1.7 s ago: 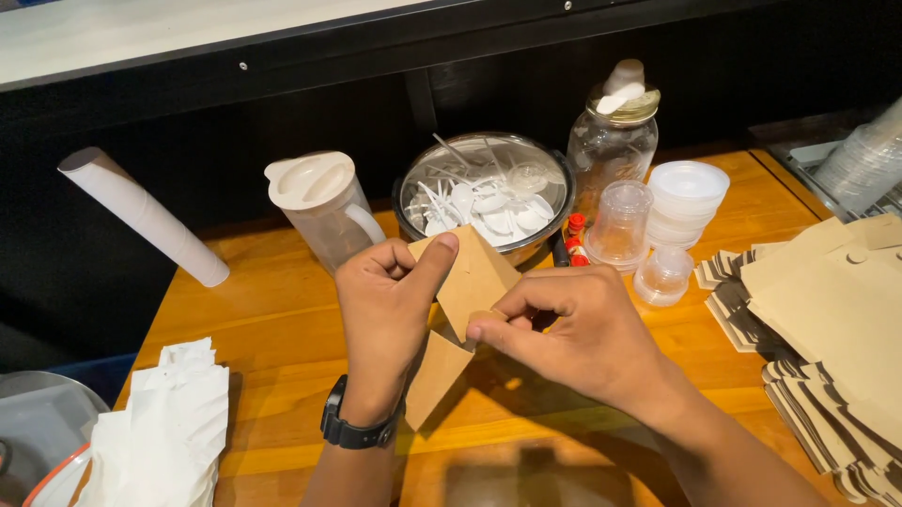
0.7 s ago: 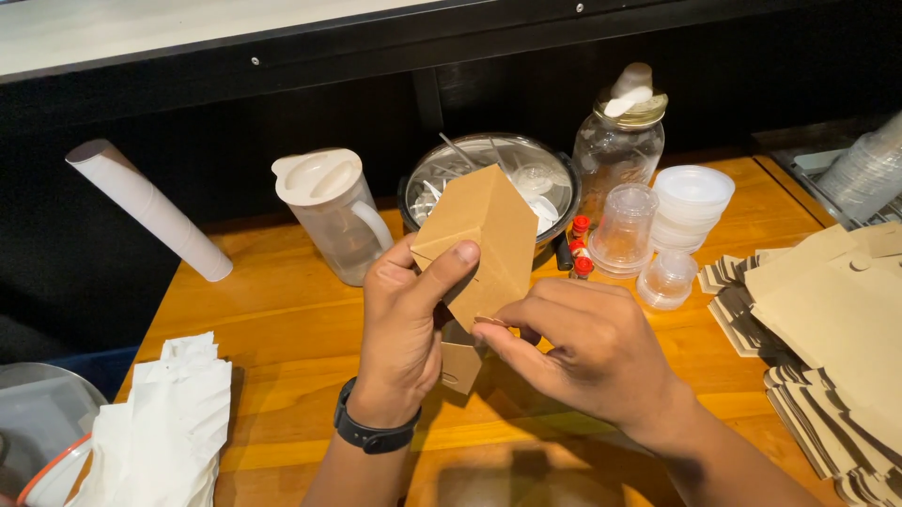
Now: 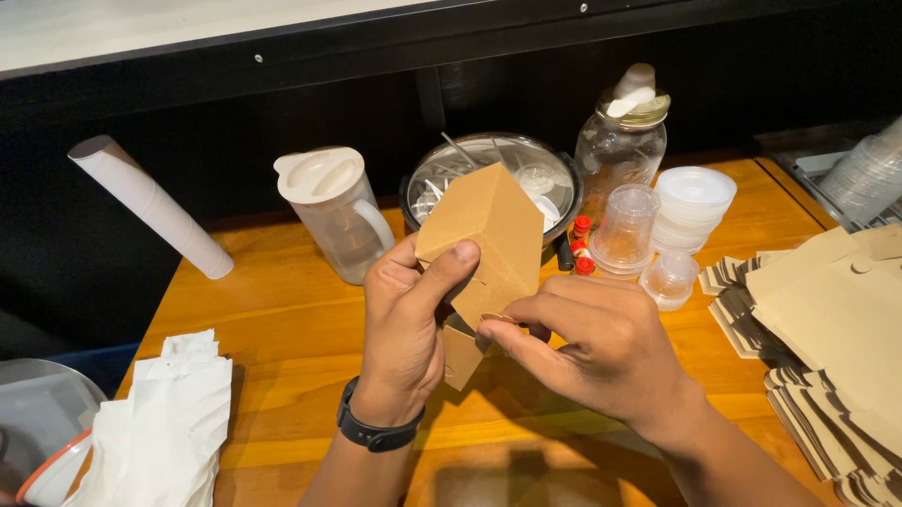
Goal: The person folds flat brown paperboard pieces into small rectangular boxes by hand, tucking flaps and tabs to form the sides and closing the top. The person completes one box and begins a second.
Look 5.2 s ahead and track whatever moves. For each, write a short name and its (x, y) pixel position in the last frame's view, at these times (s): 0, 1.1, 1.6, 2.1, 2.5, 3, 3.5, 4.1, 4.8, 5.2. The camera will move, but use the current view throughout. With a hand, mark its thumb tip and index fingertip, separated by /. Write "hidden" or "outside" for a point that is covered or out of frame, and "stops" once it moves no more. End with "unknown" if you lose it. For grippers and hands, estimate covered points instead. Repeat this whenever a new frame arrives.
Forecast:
brown paperboard box: (482, 261) (484, 266) (487, 270) (492, 268) (493, 274) (491, 273) (489, 273) (491, 246) (554, 211) (568, 209)
left hand: (470, 248)/(475, 227) (488, 260)/(496, 248) (486, 261)/(476, 269) (497, 269)/(491, 263) (488, 261)/(475, 260) (494, 263)/(484, 259) (498, 267)/(487, 262) (522, 323)/(553, 319) (444, 255)/(408, 170) (499, 296)/(463, 182)
right hand: (486, 324)/(508, 323) (517, 281)/(540, 289) (542, 273)/(548, 272) (537, 268)/(560, 271) (545, 273)/(559, 254) (542, 264)/(553, 280) (539, 265)/(554, 282) (620, 199)/(555, 171) (672, 207)/(627, 165) (623, 226)/(655, 112)

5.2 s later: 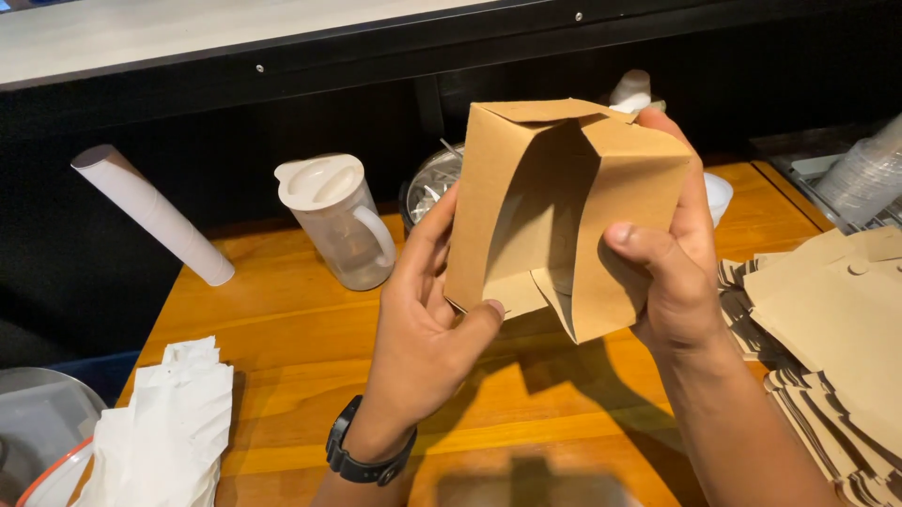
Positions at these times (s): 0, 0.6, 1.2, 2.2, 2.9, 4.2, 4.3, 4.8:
brown paperboard box: (564, 214) (574, 225) (594, 232) (372, 355) (392, 329) (367, 339) stops
brown paperboard box: (846, 317) (846, 317) (846, 317) hidden hidden (842, 393) (878, 392) (793, 392)
left hand: (496, 300)/(460, 188) (552, 322)/(515, 200) (592, 343)/(545, 213) (317, 412)/(336, 364) (371, 371)/(381, 354) (457, 457)/(458, 430) (479, 452)/(477, 423) (572, 439)/(578, 399)
right hand: (617, 230)/(648, 118) (597, 236)/(641, 130) (606, 215)/(638, 135) (422, 383)/(406, 323) (409, 359)/(389, 349) (753, 391)/(753, 388) (784, 384)/(792, 394) (814, 412)/(838, 454)

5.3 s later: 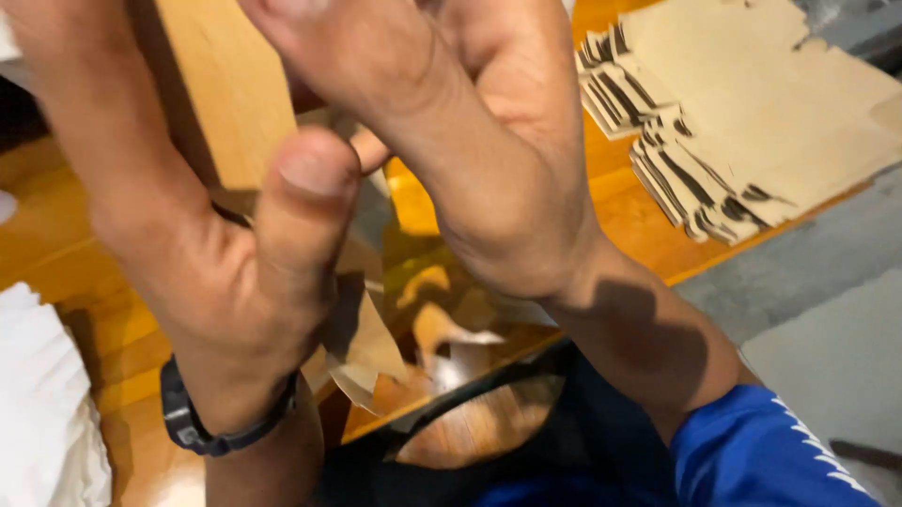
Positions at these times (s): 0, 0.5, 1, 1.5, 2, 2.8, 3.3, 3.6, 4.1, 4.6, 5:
brown paperboard box: (282, 183) (206, 64) (227, 14) (238, 6) (284, 35) (266, 78) (239, 96) (233, 88) (229, 91) (240, 88) (283, 121)
left hand: (381, 190)/outside (106, 80)/outside (130, 26)/outside (292, 65)/(211, 40) (163, 8)/(221, 27) (173, 14)/(192, 30) (171, 8)/(191, 28) outside/(150, 24) (142, 5)/(158, 31) outside/(162, 21) (206, 28)/outside
right hand: (422, 114)/(411, 30) (216, 53)/outside (158, 64)/outside outside outside (207, 26)/outside (193, 24)/outside (189, 48)/outside (194, 50)/outside (213, 16)/outside (272, 46)/outside

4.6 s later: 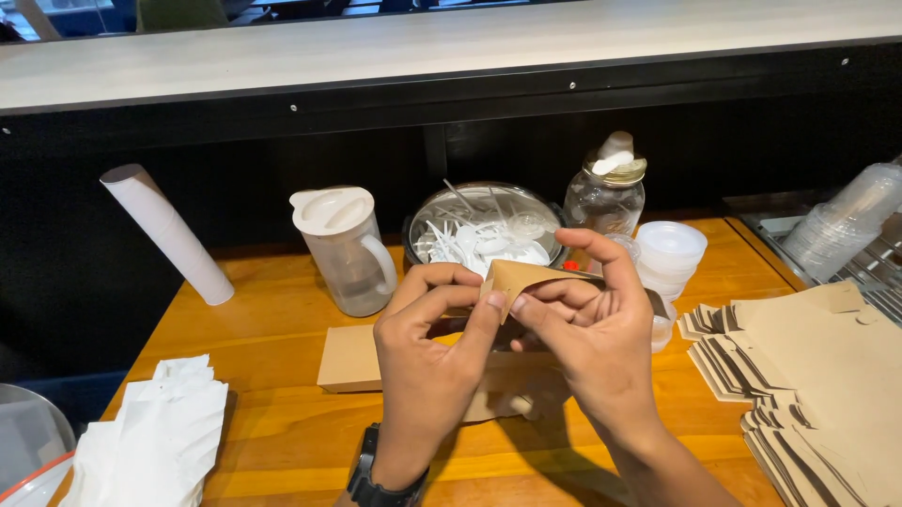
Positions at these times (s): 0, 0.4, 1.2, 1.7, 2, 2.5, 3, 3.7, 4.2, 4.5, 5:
brown paperboard box: (519, 342) (528, 362) (532, 367) (519, 350) (517, 355) (517, 350) (524, 336) (518, 328) (541, 295) (525, 294) (510, 320)
left hand: (497, 293)/(496, 301) (524, 317)/(495, 268) (501, 334)/(522, 295) (505, 293)/(530, 274) (503, 291)/(525, 274) (502, 292)/(531, 282) (488, 287)/(503, 262) (396, 260)/(405, 250) (464, 311)/(437, 314) (499, 292)/(501, 289) (497, 292)/(486, 280)
right hand: (517, 300)/(555, 238) (529, 310)/(544, 242) (522, 313)/(540, 269) (513, 310)/(528, 234) (511, 309)/(527, 230) (518, 316)/(526, 244) (521, 306)/(557, 249) (595, 260)/(655, 207) (616, 232)/(630, 203) (541, 278)/(549, 266) (539, 289)/(565, 243)

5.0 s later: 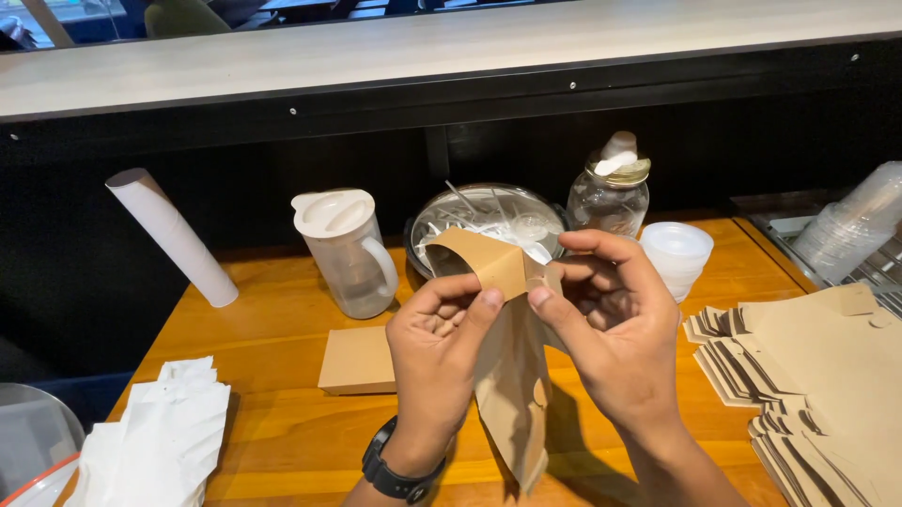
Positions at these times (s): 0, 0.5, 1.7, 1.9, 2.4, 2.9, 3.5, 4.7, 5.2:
brown paperboard box: (507, 324) (496, 315) (488, 325) (490, 329) (480, 326) (490, 334) (476, 323) (456, 329) (446, 324)
left hand: (495, 295)/(484, 283) (515, 304)/(515, 297) (504, 299)/(498, 296) (504, 296)/(501, 296) (511, 300)/(507, 300) (516, 308)/(516, 299) (523, 307)/(522, 303) (492, 312)/(496, 308) (474, 299)/(466, 294)
right hand: (536, 292)/(563, 246) (536, 289)/(542, 275) (528, 287)/(544, 251) (524, 289)/(543, 254) (527, 286)/(547, 255) (526, 284)/(549, 253) (530, 289)/(557, 257) (528, 313)/(550, 276) (506, 319)/(524, 292)

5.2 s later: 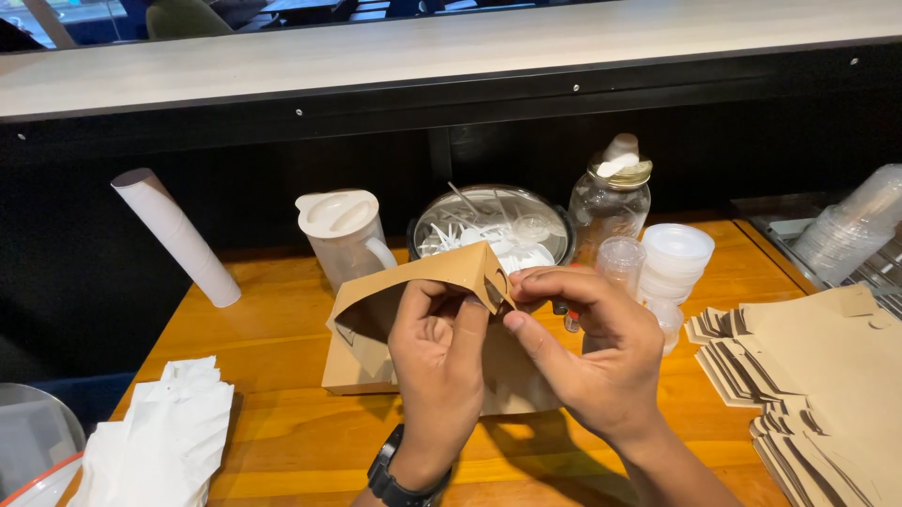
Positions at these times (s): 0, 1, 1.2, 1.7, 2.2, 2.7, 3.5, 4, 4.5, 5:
brown paperboard box: (451, 321) (455, 318) (460, 322) (519, 341) (515, 339) (500, 319) (489, 265) (494, 294) (460, 305) (469, 305)
left hand: (479, 297)/(471, 292) (500, 317)/(501, 311) (498, 325)/(495, 317) (485, 312)/(481, 306) (505, 316)/(499, 304) (498, 303)/(492, 279) (544, 354)/(503, 287) (535, 314)/(542, 290) (516, 305)/(514, 273) (515, 306)/(496, 294)
right hand: (511, 317)/(529, 290) (529, 315)/(532, 322) (532, 330)/(540, 330) (532, 315)/(534, 245) (528, 322)/(512, 248) (510, 306)/(508, 234) (536, 322)/(560, 306) (571, 278)/(550, 270) (550, 274)/(536, 260) (531, 279)/(558, 241)

